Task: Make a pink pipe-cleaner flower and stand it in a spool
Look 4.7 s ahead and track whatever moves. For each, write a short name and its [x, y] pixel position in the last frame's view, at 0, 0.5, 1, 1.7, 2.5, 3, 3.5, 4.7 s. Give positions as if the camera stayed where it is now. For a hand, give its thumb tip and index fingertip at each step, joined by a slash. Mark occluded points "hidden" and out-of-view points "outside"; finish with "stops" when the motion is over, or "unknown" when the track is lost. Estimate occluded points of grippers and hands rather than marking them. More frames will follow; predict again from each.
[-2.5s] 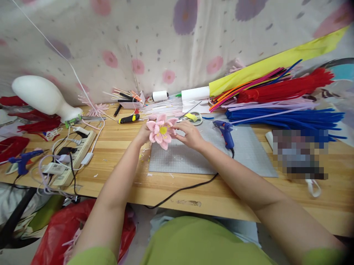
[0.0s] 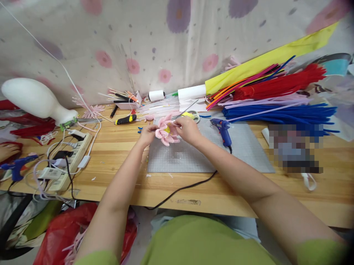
pink pipe-cleaner flower: [167, 130] [164, 132] [159, 135] [168, 136] [168, 132] [167, 127] [165, 133] [161, 127]
right hand: [174, 125]/[173, 128] [174, 130]/[172, 129] [186, 128]/[184, 126] [176, 129]/[175, 128] [174, 129]/[180, 134] [175, 127]/[180, 134] [179, 131]/[177, 132] [163, 134]/[162, 134]

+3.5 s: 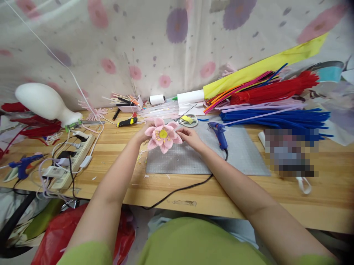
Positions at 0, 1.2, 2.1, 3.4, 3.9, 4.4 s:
pink pipe-cleaner flower: [163, 135] [160, 129] [159, 129] [160, 132] [162, 133] [160, 110]
right hand: [177, 133]/[176, 134] [161, 136]/[160, 136] [161, 135]/[159, 135] [164, 138]/[165, 138] [174, 128]/[172, 119] [170, 123]/[164, 114]

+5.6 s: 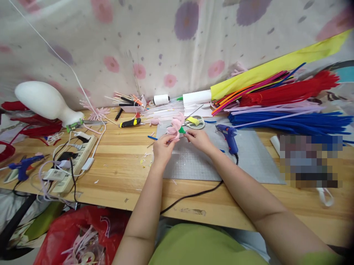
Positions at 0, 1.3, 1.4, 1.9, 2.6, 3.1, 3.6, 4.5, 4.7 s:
left hand: [178, 139]/[178, 138] [177, 134]/[176, 133] [177, 135]/[176, 134] [174, 127]/[171, 122] [175, 134]/[175, 130] [172, 131]/[170, 127] [174, 134]/[173, 133] [173, 132]/[169, 132] [172, 131]/[168, 131]
right hand: [185, 135]/[188, 141] [186, 134]/[185, 137] [186, 135]/[185, 137] [182, 132]/[183, 131] [184, 128]/[183, 129] [185, 130]/[183, 130] [185, 132]/[184, 132] [185, 131]/[182, 131] [186, 129]/[183, 128]

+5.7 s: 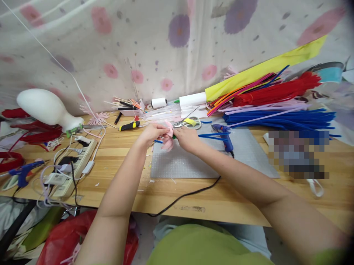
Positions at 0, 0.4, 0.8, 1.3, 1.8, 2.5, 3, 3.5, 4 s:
pink pipe-cleaner flower: [169, 135] [170, 134] [169, 135] [170, 135] [170, 135] [168, 129] [170, 129] [172, 125] [175, 125]
left hand: [172, 131]/[170, 134] [170, 126]/[167, 133] [170, 132]/[165, 137] [170, 136]/[167, 138] [171, 138]/[168, 138] [143, 117]/[151, 121] [145, 126]/[162, 126] [150, 126]/[149, 128] [174, 136]/[174, 138]
right hand: [177, 136]/[175, 135] [179, 135]/[176, 132] [178, 136]/[175, 134] [178, 136]/[176, 135] [178, 137]/[176, 135] [173, 127]/[169, 125] [169, 127]/[169, 128] [173, 124]/[175, 125] [176, 128]/[176, 129]

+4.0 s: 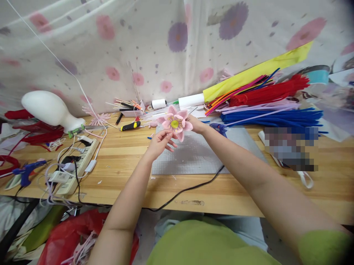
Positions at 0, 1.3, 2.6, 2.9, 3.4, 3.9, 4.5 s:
pink pipe-cleaner flower: [175, 124] [171, 103] [169, 117] [171, 115] [164, 116] [161, 115] [162, 112]
left hand: [174, 133]/[175, 136] [168, 125]/[171, 128] [174, 137]/[175, 136] [173, 134]/[174, 137] [168, 133]/[170, 136] [171, 136]/[171, 132] [168, 133]/[168, 135]
right hand: [176, 126]/[176, 128] [169, 112]/[170, 112] [167, 124]/[168, 123] [174, 123]/[176, 123] [226, 112]/[225, 112] [195, 97]/[192, 97] [174, 135]/[173, 136]

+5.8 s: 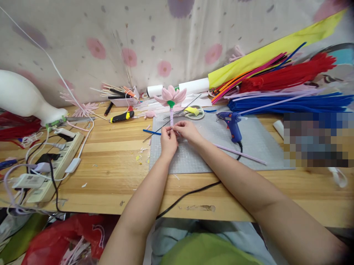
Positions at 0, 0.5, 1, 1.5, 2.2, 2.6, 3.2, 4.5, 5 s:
pink pipe-cleaner flower: [171, 101] [174, 102] [171, 105] [170, 102] [175, 105] stops
blue hot glue gun: [231, 124] [231, 124] [231, 124] [228, 119] [200, 124] stops
lilac pipe cleaner: [224, 148] [224, 148] [217, 146] [215, 146] [209, 146] stops
right hand: [171, 128]/[174, 129] [175, 128]/[175, 129] [196, 141]/[201, 142] [219, 125]/[225, 127] [192, 131]/[195, 134] stops

